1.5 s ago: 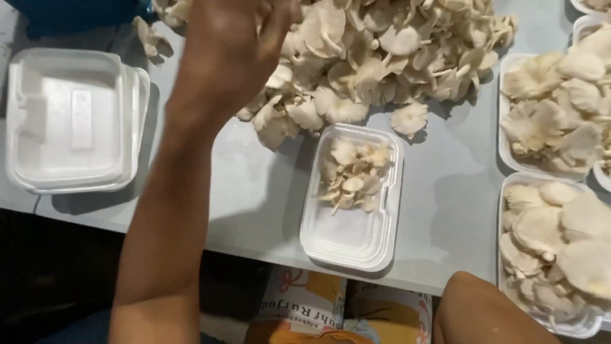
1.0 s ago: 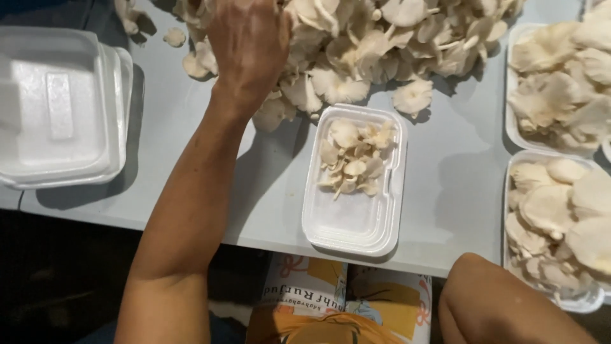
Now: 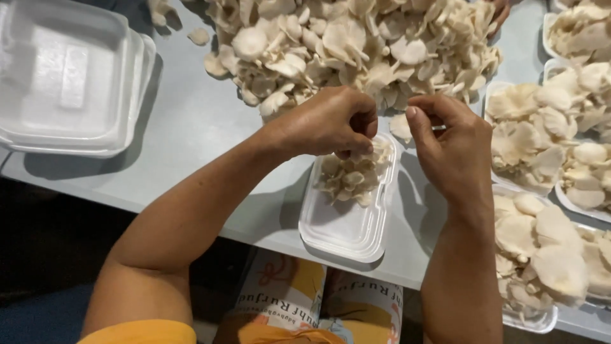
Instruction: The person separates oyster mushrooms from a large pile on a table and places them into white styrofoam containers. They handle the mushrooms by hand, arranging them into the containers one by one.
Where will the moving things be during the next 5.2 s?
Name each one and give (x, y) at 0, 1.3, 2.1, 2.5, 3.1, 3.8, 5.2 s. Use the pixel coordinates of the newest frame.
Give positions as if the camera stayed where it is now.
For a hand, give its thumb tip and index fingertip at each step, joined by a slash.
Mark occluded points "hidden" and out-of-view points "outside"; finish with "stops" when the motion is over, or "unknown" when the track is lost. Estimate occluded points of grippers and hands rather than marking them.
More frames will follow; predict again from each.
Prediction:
white styrofoam container, partly filled: (349, 199) (349, 199) (349, 199) (355, 198) stops
left hand: (371, 152)/(370, 142) (314, 55)/(317, 74) (343, 136)/(357, 141) (360, 162)/(357, 163) (359, 123)/(356, 131) (308, 67)/(308, 86) (287, 40)/(297, 12)
right hand: (411, 108)/(411, 102) (392, 136)/(386, 139) (388, 137)/(384, 135) (394, 144)/(387, 136) (401, 137)/(391, 134) (409, 125)/(401, 124) (401, 136)/(394, 142)

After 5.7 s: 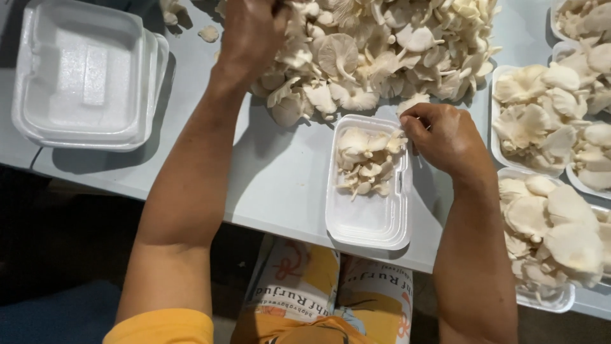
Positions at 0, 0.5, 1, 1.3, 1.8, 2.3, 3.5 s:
small cream oyster mushroom: hidden (384, 67) (397, 134) (390, 134) (376, 142) hidden hidden
left hand: (286, 6)/(288, 2) (372, 66)/(377, 64) (375, 106)/(371, 117) (363, 123)/(356, 136) (375, 116)/(368, 119) (380, 154)/(379, 143) (357, 101)/(351, 113)
right hand: (409, 119)/(401, 133) (406, 101)/(422, 62) (410, 125)/(405, 121) (401, 125)/(404, 125) (380, 152)/(383, 161) (428, 116)/(424, 124) (426, 60)/(433, 63)

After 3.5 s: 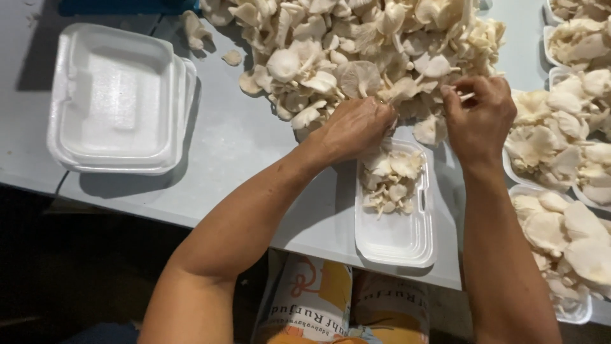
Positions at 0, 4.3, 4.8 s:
left hand: (379, 124)/(374, 135) (410, 132)/(414, 129) (394, 198)/(386, 213)
right hand: (444, 87)/(452, 90) (449, 313)/(445, 318) (460, 237)/(458, 235)

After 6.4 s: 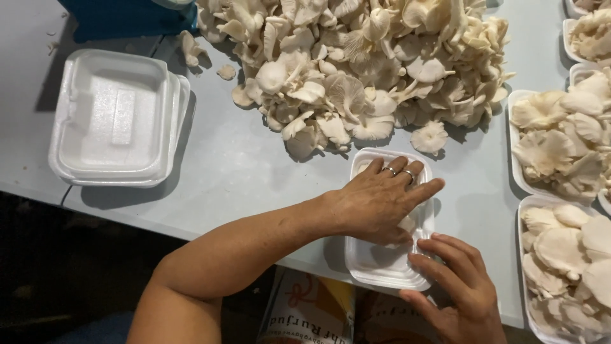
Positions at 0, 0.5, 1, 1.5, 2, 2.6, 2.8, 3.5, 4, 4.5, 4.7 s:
left hand: (410, 238)/(439, 183) (409, 124)/(407, 121) (367, 63)/(367, 74) (382, 89)/(368, 95) (427, 189)/(425, 200) (427, 149)/(422, 158) (339, 57)/(357, 71) (283, 57)/(285, 30) (361, 64)/(359, 70) (395, 169)/(400, 166) (395, 153)/(404, 150)
right hand: (402, 288)/(413, 256) (442, 269)/(450, 273) (454, 261)/(453, 253) (466, 260)/(457, 253) (462, 262)/(453, 252) (458, 238)/(457, 225) (449, 220)/(456, 209) (421, 159)/(416, 163) (426, 157)/(423, 172) (436, 151)/(426, 161) (437, 150)/(426, 160)

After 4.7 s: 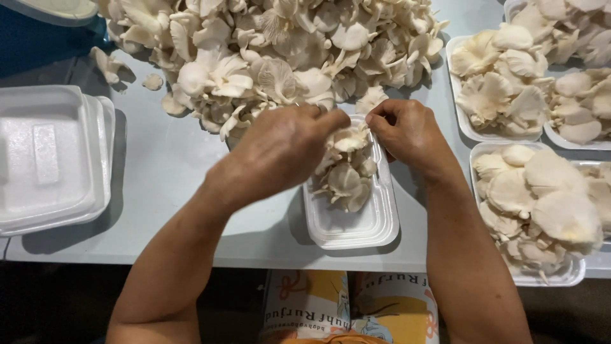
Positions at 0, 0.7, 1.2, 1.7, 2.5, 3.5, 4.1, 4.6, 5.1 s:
oyster mushroom with yellowish stem: hidden hidden hidden hidden hidden hidden hidden outside (355, 62)
small yellowish mushroom piece: hidden hidden outside outside (359, 129) hidden hidden hidden hidden
left hand: (326, 131)/(336, 125) (326, 144)/(345, 142) (328, 139)/(345, 117) (320, 128)/(338, 122) (349, 124)/(361, 112) (374, 144)/(360, 143) (371, 138)/(358, 135) (361, 124)/(361, 124) (322, 92)/(337, 96)
right hand: (372, 118)/(366, 130) (370, 125)/(370, 127) (319, 13)/(294, 7) outside (360, 129)/(358, 124) (358, 93)/(353, 89) (281, 27)/(262, 14) outside/(330, 13) (384, 40)/(383, 68)

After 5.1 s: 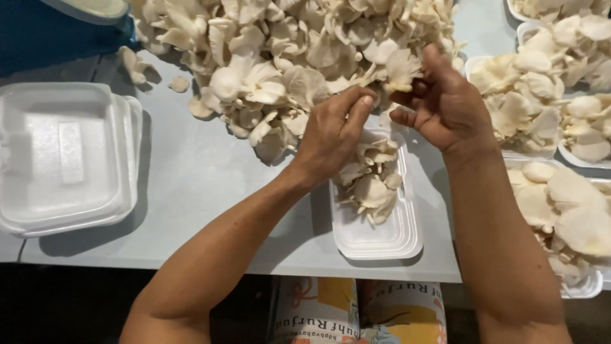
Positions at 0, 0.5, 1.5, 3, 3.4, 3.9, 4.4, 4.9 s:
round frilly oyster mushroom: (390, 117) (390, 117) (390, 117) (390, 117) (409, 125) (372, 232) (377, 234) (377, 234)
oyster mushroom with yellowish stem: (401, 71) (394, 80) (378, 210) (358, 213) stops
left hand: (369, 98)/(379, 102) (364, 99)/(373, 107) (391, 123)/(403, 130) (369, 95)/(374, 116) (372, 101)/(368, 123) (373, 104)/(364, 126) (370, 101)/(360, 125) (368, 112)/(363, 123)
right hand: (425, 52)/(420, 79) (403, 78)/(399, 82) (389, 221)/(394, 203) (407, 138)/(415, 120) (419, 133)/(419, 124) (383, 247)/(387, 234) (429, 155)/(429, 147) (424, 80)/(420, 77)

